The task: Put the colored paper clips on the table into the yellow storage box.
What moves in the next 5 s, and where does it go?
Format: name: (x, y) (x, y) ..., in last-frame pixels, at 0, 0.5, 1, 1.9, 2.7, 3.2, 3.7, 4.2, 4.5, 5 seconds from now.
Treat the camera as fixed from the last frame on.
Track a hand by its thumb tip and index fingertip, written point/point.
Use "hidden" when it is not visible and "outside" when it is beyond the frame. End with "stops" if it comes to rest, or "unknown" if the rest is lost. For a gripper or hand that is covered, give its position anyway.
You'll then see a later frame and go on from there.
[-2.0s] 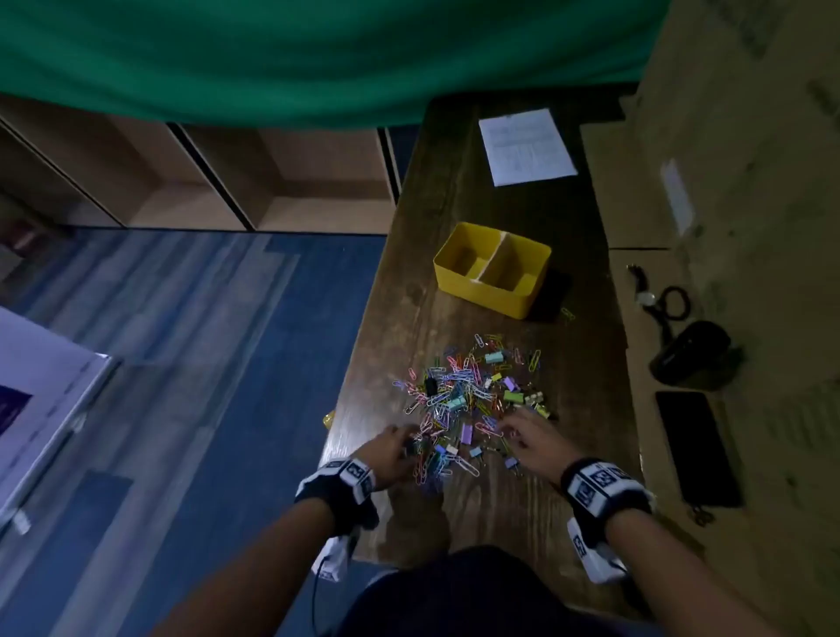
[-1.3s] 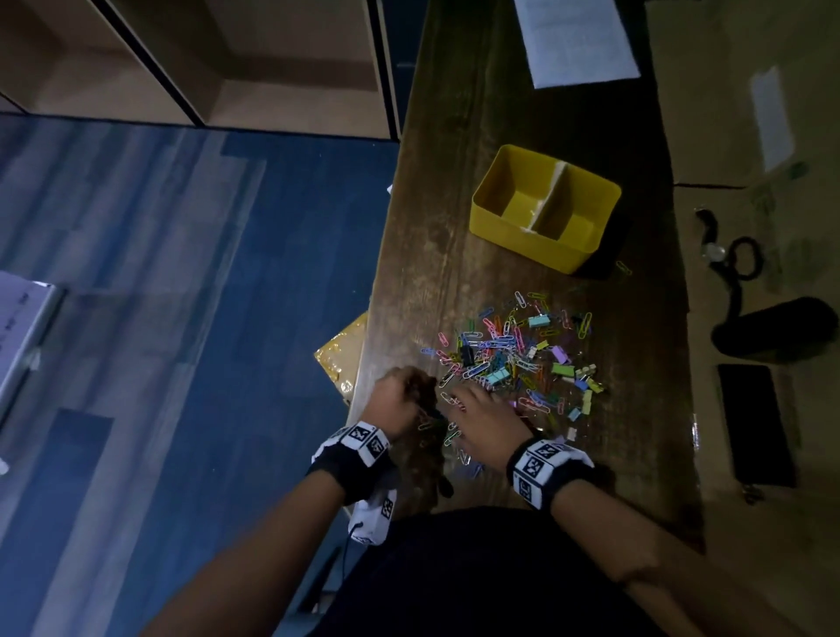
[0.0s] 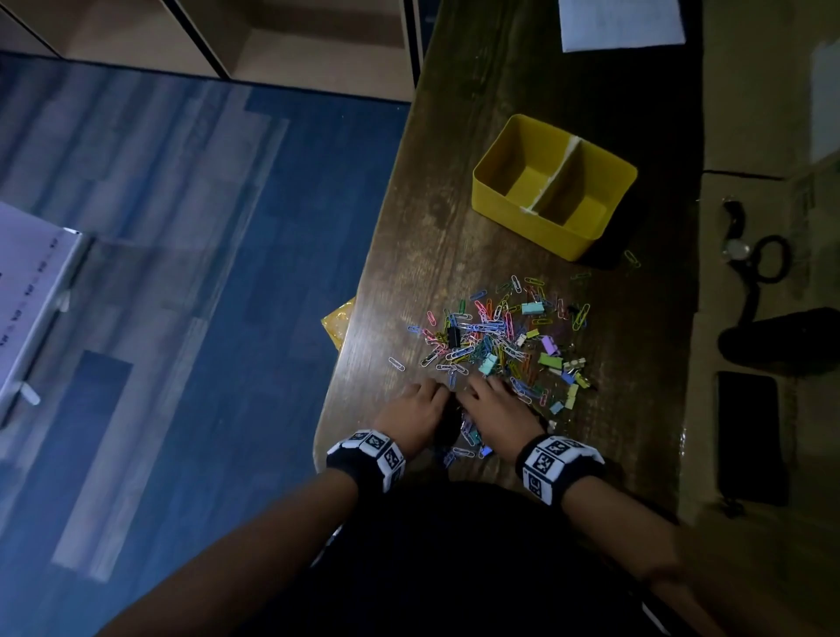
yellow storage box: (554, 187) (554, 187) (554, 187) (536, 196) stops
bunch of colored paper clips: hidden (490, 355) (597, 181) (570, 228) (570, 228) (570, 228) (570, 228) (570, 228) (570, 228) hidden
bunch of colored paper clips: hidden (428, 341) (546, 165) hidden hidden hidden hidden hidden hidden hidden
bunch of colored paper clips: hidden hidden hidden hidden hidden hidden hidden (479, 305) (503, 255) (571, 181)
left hand: (435, 419)/(440, 395) (433, 354)/(436, 350) (532, 178)/(547, 173) (543, 217)/(565, 207) (438, 400)/(446, 385) (457, 389)/(466, 343) (455, 349)/(459, 338) (468, 315)/(466, 315) (500, 265)/(504, 262) (571, 188)/(570, 182)
right hand: (482, 411)/(457, 391) (491, 365)/(482, 352) (601, 187)/(605, 168) (597, 203)/(568, 177) (502, 392)/(482, 380) (509, 368)/(475, 328) (512, 358)/(492, 351) (506, 373)/(477, 356) (515, 335)/(506, 336) (598, 185)/(593, 175)

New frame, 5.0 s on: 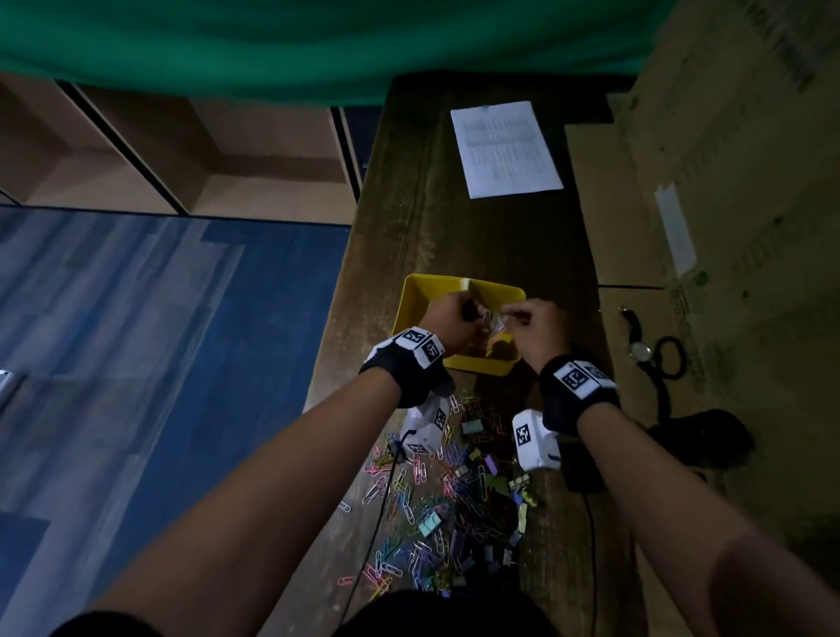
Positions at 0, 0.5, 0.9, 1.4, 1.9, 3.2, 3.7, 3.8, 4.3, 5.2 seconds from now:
left hand: (483, 323)/(481, 317) (437, 350)/(450, 337) (423, 498)/(437, 450) (428, 483)/(436, 463) (437, 507)/(447, 482) (453, 336)/(462, 330) (446, 476)/(442, 434) (445, 474)/(442, 438) (442, 457)/(444, 431) (478, 330)/(487, 319)
right hand: (506, 317)/(501, 308) (526, 347)/(510, 335) (458, 518)/(447, 481) (469, 520)/(448, 494) (458, 536)/(463, 514) (524, 324)/(516, 317) (497, 439)/(493, 405) (504, 428)/(498, 401) (498, 428)/(475, 403) (499, 315)/(497, 301)

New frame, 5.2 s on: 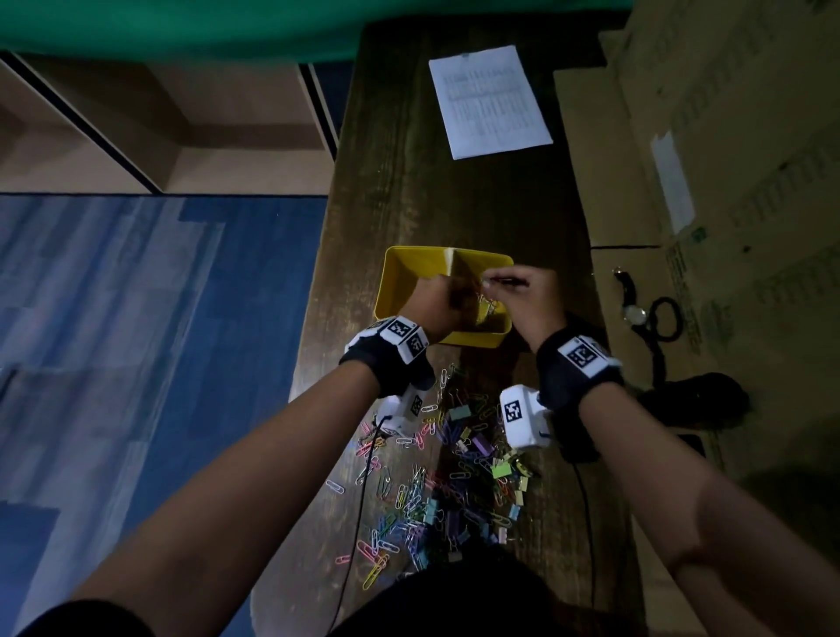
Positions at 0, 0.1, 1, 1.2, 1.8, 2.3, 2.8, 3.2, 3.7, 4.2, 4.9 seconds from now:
teal binder clip: (459, 412) (459, 412) (459, 412) (459, 412) (459, 412) (459, 412) (459, 412) (469, 403) (477, 395) (490, 367) (490, 367)
left hand: (463, 304)/(473, 291) (458, 304)/(470, 287) (435, 450)/(434, 423) (436, 447)/(434, 423) (448, 439)/(442, 422) (458, 321)/(457, 316) (404, 365)/(416, 351) (387, 444)/(393, 421) (402, 410)/(394, 401) (426, 408)/(419, 395) (464, 447)/(470, 423)
right hand: (484, 286)/(482, 272) (479, 285)/(476, 272) (499, 415)/(460, 384) (488, 427)/(478, 405) (491, 424)/(481, 410) (494, 332)/(495, 312) (477, 375)/(469, 378) (467, 433)/(442, 416) (476, 408)/(469, 391) (484, 415)/(473, 407) (487, 456)/(481, 446)

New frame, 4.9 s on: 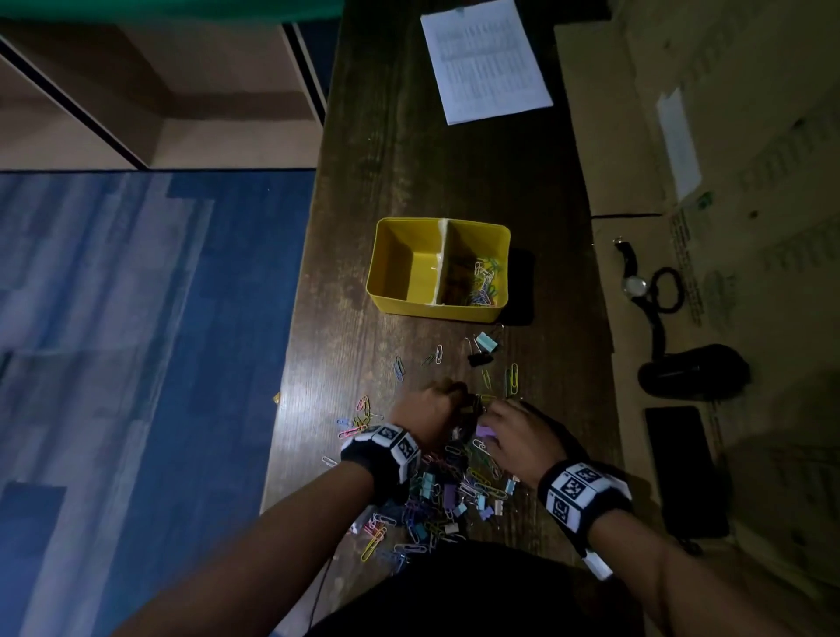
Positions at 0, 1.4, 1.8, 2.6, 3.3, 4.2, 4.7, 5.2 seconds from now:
purple binder clip: (486, 431) (534, 357) stops
small cream binder clip: hidden hidden hidden (457, 374) (448, 349) stops
left hand: (460, 422)/(466, 398) (457, 359)/(452, 340) (465, 442)/(483, 426) (452, 368)/(453, 369) (431, 420)/(429, 387) (429, 452)/(440, 414) (413, 401)/(421, 401) (451, 264)/(457, 237)
right hand: (483, 431)/(477, 421) (528, 364)/(526, 356) (519, 410)/(513, 407) (525, 423)/(507, 413) (511, 412)/(503, 380) (474, 483)/(440, 457) (468, 403)/(458, 389) (489, 277)/(475, 248)

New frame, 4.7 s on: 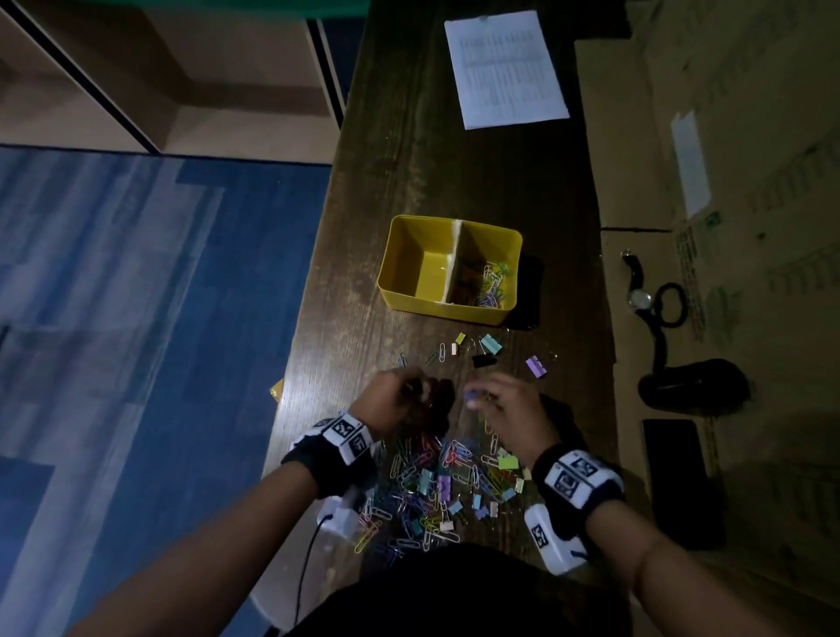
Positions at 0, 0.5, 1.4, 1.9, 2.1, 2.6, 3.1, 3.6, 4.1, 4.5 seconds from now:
small cream binder clip: (454, 348) (454, 348) (454, 348) (453, 348) (454, 343) (455, 330) stops
left hand: (417, 397)/(425, 397) (464, 264)/(471, 238) (444, 360)/(431, 352) (397, 370)/(394, 364) (388, 364)/(383, 364) (409, 357)/(399, 360) (400, 361)/(390, 354) (415, 447)/(413, 426) (400, 454)/(394, 434) (402, 436)/(394, 442)
right hand: (472, 402)/(462, 388) (499, 279)/(487, 250) (495, 419)/(474, 402) (452, 384)/(441, 369) (438, 359)/(446, 354) (463, 388)/(464, 374) (482, 413)/(477, 388) (484, 436)/(476, 426) (453, 459)/(458, 431) (457, 469)/(440, 446)

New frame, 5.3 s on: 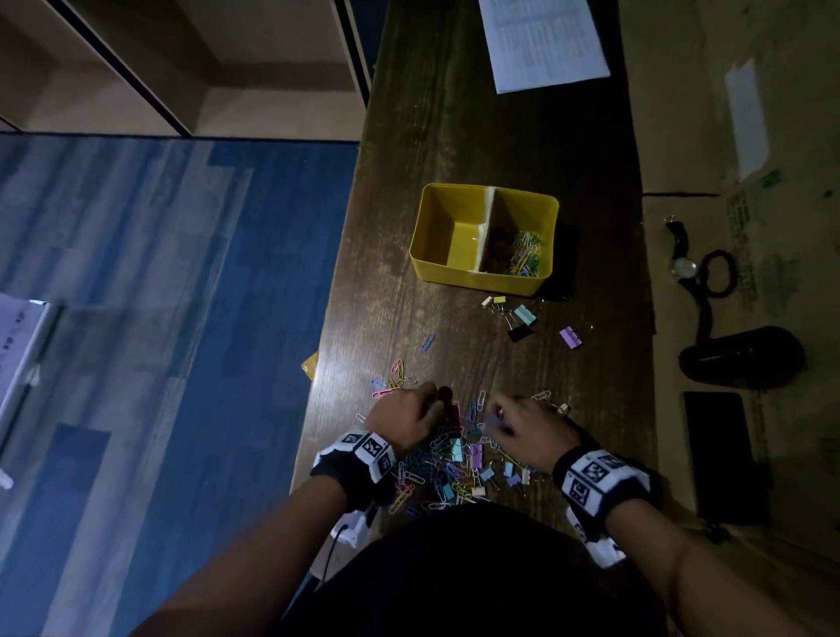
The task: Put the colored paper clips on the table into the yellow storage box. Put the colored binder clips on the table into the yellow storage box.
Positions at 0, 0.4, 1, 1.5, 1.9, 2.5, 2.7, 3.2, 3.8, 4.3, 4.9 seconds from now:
bunch of colored paper clips: hidden hidden hidden hidden hidden (451, 405) (461, 399) (466, 403) (472, 409) hidden hidden
left hand: (442, 401)/(434, 400) (453, 421)/(448, 408) (506, 251)/(504, 252) (508, 264)/(511, 246) (440, 421)/(444, 398) (439, 371)/(454, 410) (456, 384)/(460, 406) (463, 400)/(458, 408) (465, 366)/(482, 405) (463, 381)/(465, 408) (468, 363)/(481, 405)
right hand: (484, 422)/(489, 414) (504, 440)/(488, 407) (534, 243)/(533, 243) (533, 271)/(519, 261) (479, 444)/(459, 419) (444, 421)/(440, 404) (490, 395)/(483, 387) (530, 418)/(517, 398) (477, 401)/(473, 390) (515, 441)/(493, 424) (467, 415)/(467, 392)

